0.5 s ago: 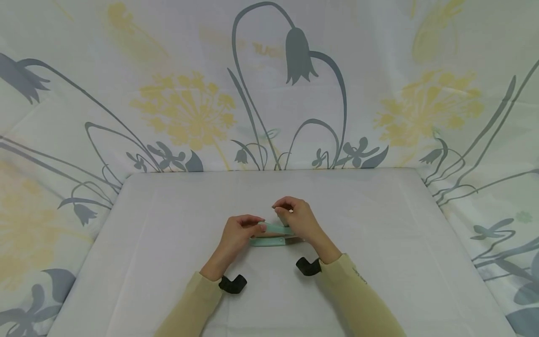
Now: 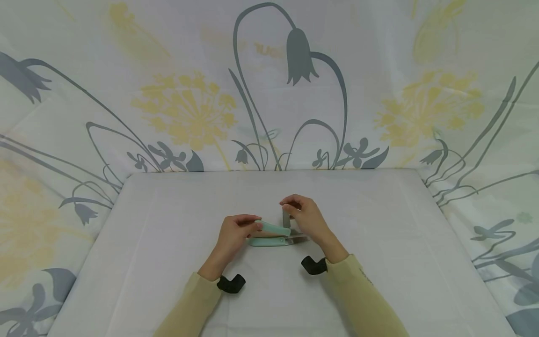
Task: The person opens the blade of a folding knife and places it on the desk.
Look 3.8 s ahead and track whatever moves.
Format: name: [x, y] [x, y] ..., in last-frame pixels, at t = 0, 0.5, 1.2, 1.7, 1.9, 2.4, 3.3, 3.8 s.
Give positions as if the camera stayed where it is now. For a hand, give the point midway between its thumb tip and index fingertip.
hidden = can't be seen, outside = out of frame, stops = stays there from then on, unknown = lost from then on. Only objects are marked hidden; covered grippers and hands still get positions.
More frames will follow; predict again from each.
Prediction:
mint green folding knife: [282, 230] [280, 228] [282, 219] [282, 217] [282, 217] [279, 215] [279, 222] [279, 225]
right hand: [285, 205] [295, 203] [305, 201] [308, 199] [308, 199] [306, 204] [308, 217] [307, 220]

